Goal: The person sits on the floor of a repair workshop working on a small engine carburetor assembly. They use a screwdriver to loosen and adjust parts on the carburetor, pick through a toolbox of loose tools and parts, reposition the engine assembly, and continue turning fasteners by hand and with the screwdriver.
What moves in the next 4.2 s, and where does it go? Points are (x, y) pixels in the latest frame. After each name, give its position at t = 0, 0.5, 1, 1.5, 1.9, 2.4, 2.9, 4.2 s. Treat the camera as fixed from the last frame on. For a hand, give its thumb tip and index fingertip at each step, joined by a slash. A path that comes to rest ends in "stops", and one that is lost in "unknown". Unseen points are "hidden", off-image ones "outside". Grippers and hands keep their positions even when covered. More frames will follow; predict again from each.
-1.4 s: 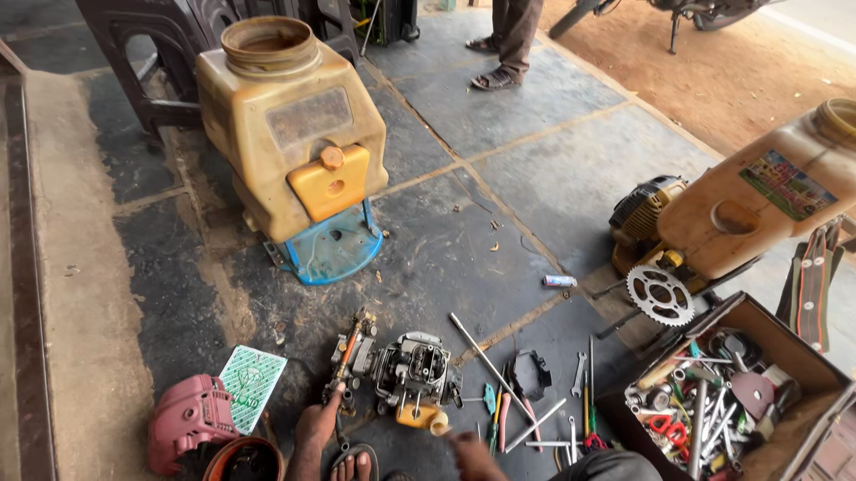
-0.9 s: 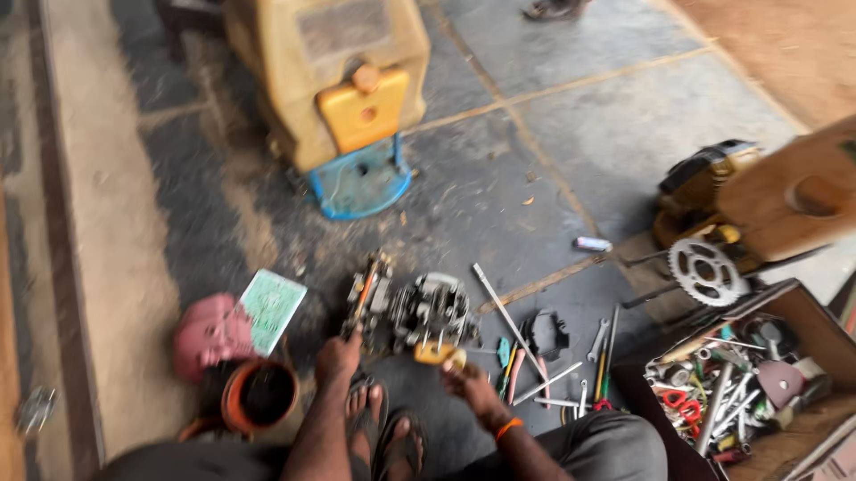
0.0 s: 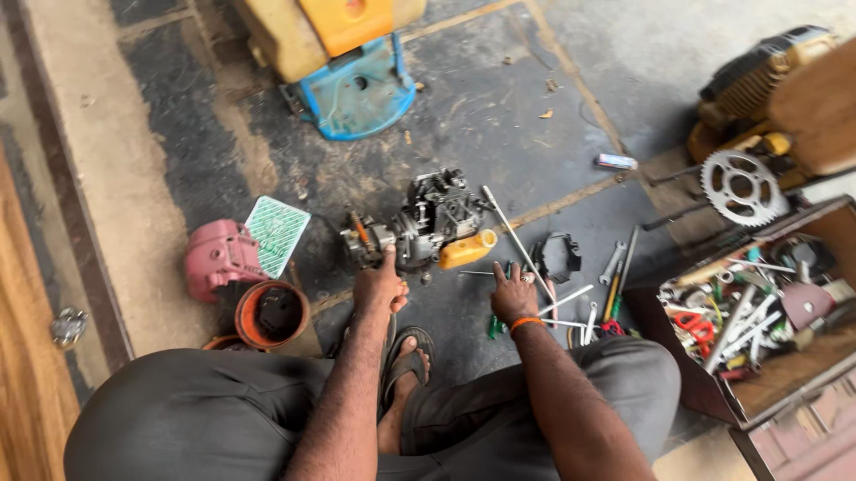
teal-handled screwdriver: (492, 274) (486, 283) (479, 293) (518, 277) (506, 270) (486, 270) (488, 270) (474, 283)
left hand: (391, 244)/(397, 280) (398, 238)/(401, 270) (393, 225)/(400, 254) (387, 237)/(379, 272) (406, 207)/(393, 218) (435, 234)/(427, 235) (436, 238)/(426, 235) (436, 224)/(428, 231)
right hand: (490, 292)/(495, 262) (485, 283)/(480, 278) (478, 282)/(480, 284) (507, 261)/(505, 274) (502, 266)/(498, 264) (485, 268)/(480, 266) (481, 270)/(475, 267) (484, 273)/(493, 272)

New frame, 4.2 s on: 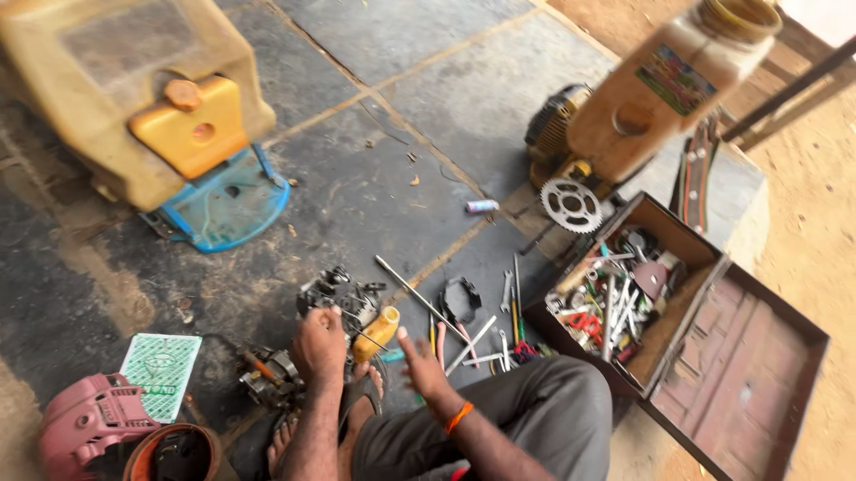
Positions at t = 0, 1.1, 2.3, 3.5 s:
teal-handled screwdriver: (385, 353) (382, 351) (392, 348) (400, 339)
left hand: (338, 306)/(332, 315) (369, 332)/(385, 337) (372, 329)/(383, 336) (377, 324)/(391, 326)
right hand: (396, 339)/(407, 334) (387, 370)/(397, 332) (400, 361)/(401, 349) (407, 346)/(410, 350)

